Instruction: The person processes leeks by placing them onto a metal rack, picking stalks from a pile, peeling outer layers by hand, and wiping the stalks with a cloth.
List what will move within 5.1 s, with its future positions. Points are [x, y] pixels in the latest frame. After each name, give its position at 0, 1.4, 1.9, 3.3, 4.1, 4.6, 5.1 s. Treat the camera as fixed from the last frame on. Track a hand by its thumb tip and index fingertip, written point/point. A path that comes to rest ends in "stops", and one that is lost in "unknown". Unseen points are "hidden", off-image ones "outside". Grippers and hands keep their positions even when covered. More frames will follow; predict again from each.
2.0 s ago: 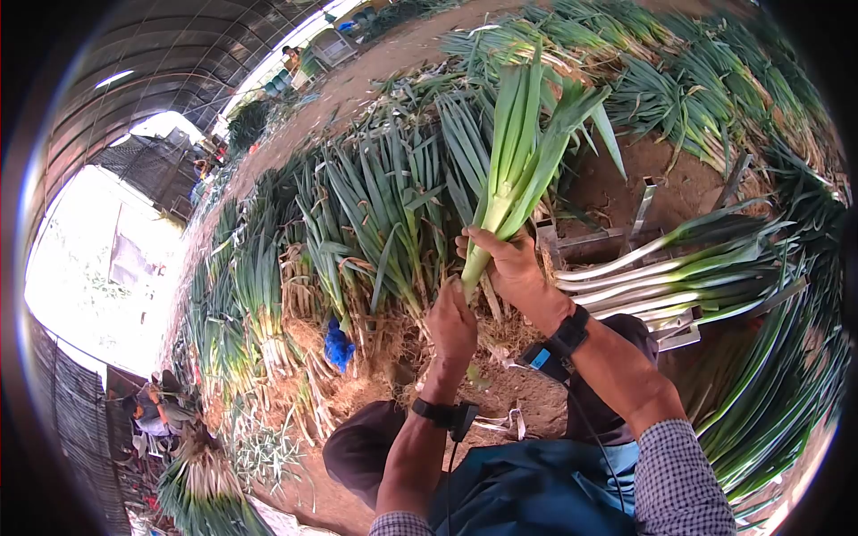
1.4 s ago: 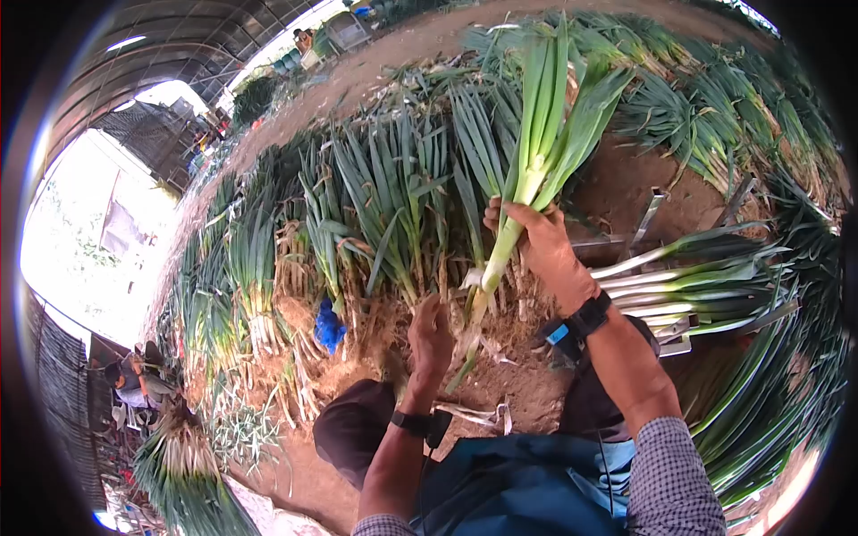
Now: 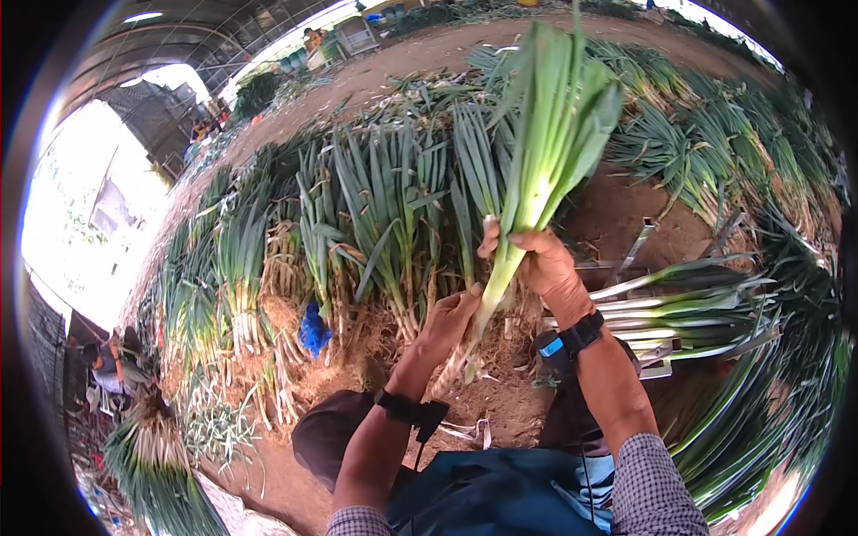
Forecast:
leek with long white stalk and green leaves: [508, 257] [538, 244] [534, 267] [505, 254] [486, 283] [493, 267] [537, 254]
left hand: [477, 291]/[487, 302] [505, 310]/[489, 284] [481, 302]/[472, 286] [484, 299]/[473, 281] [469, 282]/[475, 287] [446, 280]/[456, 278] [408, 316]/[420, 317]
right hand: [516, 235]/[498, 221] [558, 190]/[547, 203] [541, 201]/[536, 212] [503, 242]/[502, 220] [481, 256]/[484, 245] [487, 251]/[491, 238] [530, 215]/[535, 219]

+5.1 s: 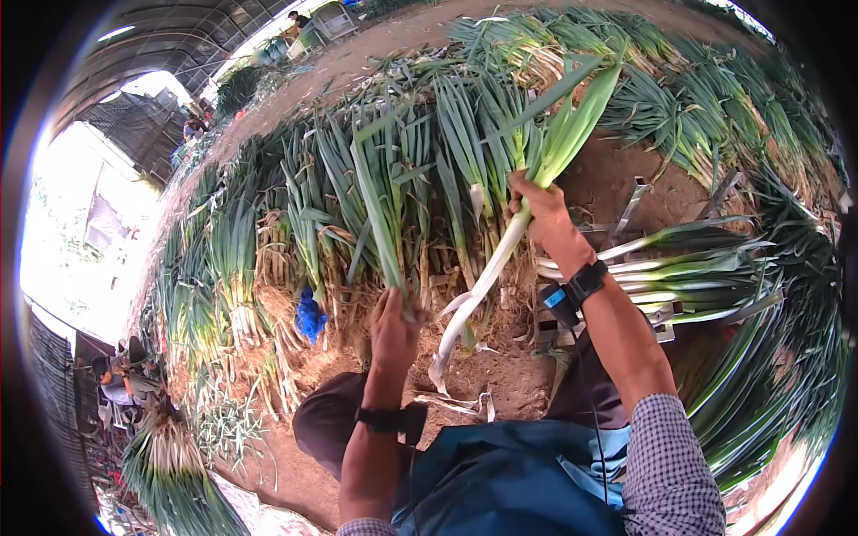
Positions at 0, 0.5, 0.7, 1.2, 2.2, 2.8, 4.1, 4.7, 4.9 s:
leek with long white stalk and green leaves: [523, 217] [532, 204] [509, 225] [511, 248] [489, 246] [450, 206] [477, 306] [489, 259] [493, 259]
left hand: [394, 291]/[407, 291] [411, 315]/[407, 305] [477, 264]/[465, 247] [498, 268]/[507, 260] [462, 259]/[464, 268] [408, 208]/[400, 210] [374, 128]/[372, 83] [495, 275]/[474, 269] [494, 281]/[471, 271]
right hand: [512, 178]/[518, 181] [541, 148]/[524, 161] [506, 175]/[498, 182] [501, 194]/[493, 211] [498, 189]/[474, 197] [478, 192]/[465, 198] [458, 300]/[454, 293] [488, 232]/[485, 236] [496, 221]/[492, 228]

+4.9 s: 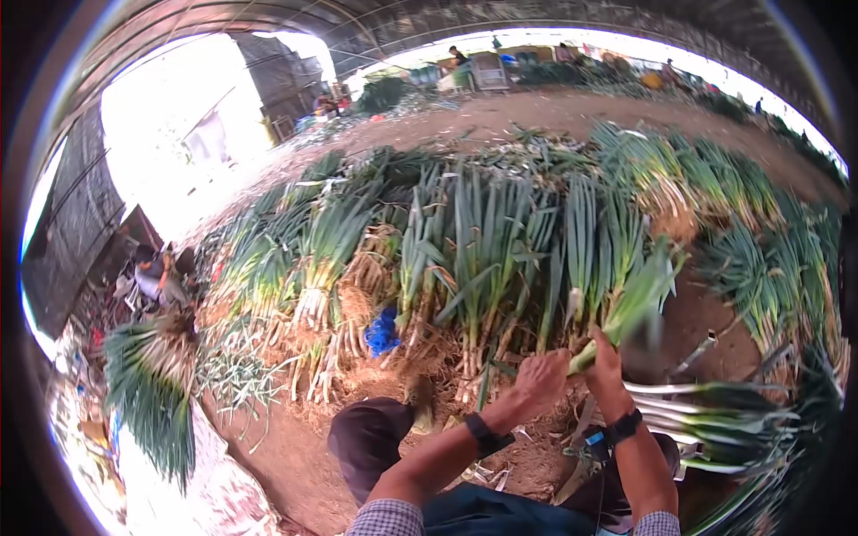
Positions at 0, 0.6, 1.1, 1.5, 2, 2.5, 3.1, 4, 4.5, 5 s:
leek with long white stalk and green leaves: [583, 359] [596, 339] [620, 332] [632, 339] [663, 329] [646, 312] [689, 327] [673, 336] [685, 346] [653, 322]
left hand: [578, 377]/[564, 362] [522, 335]/[531, 334] [479, 367]/[482, 370] [485, 427]/[476, 425] [482, 438]/[478, 411] [534, 362]/[538, 368] [463, 425]/[461, 418] [576, 325]/[586, 338] [431, 414]/[429, 405] [511, 419]/[506, 416]
right hand: [596, 329]/[590, 334] [613, 308]/[610, 310] [657, 295]/[656, 300] [669, 292]/[667, 297] [707, 291]/[706, 295] [682, 293]/[676, 289] [737, 295]/[722, 286] [714, 302]/[681, 297] [743, 314]/[711, 297] [694, 290]/[667, 285]

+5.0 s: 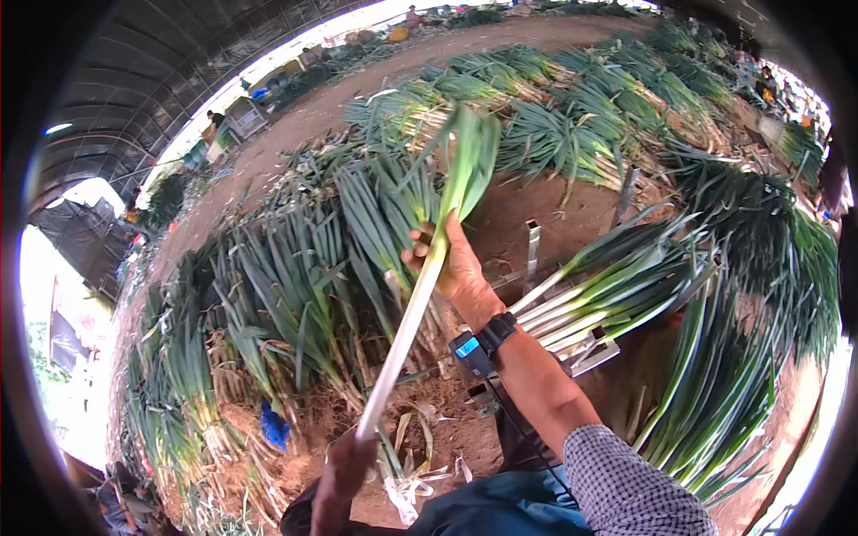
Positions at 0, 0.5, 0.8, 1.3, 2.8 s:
leek with long white stalk and green leaves: [429, 275] [331, 364] [302, 404] [275, 411] [490, 281]
left hand: [371, 448]/[371, 446] [268, 521]/[248, 511] outside outside [315, 441]/[312, 426]
right hand: [455, 212]/[428, 227] [413, 238]/[377, 249] [392, 249]/[355, 244] [333, 297]/[327, 294] [634, 88]/[626, 93]

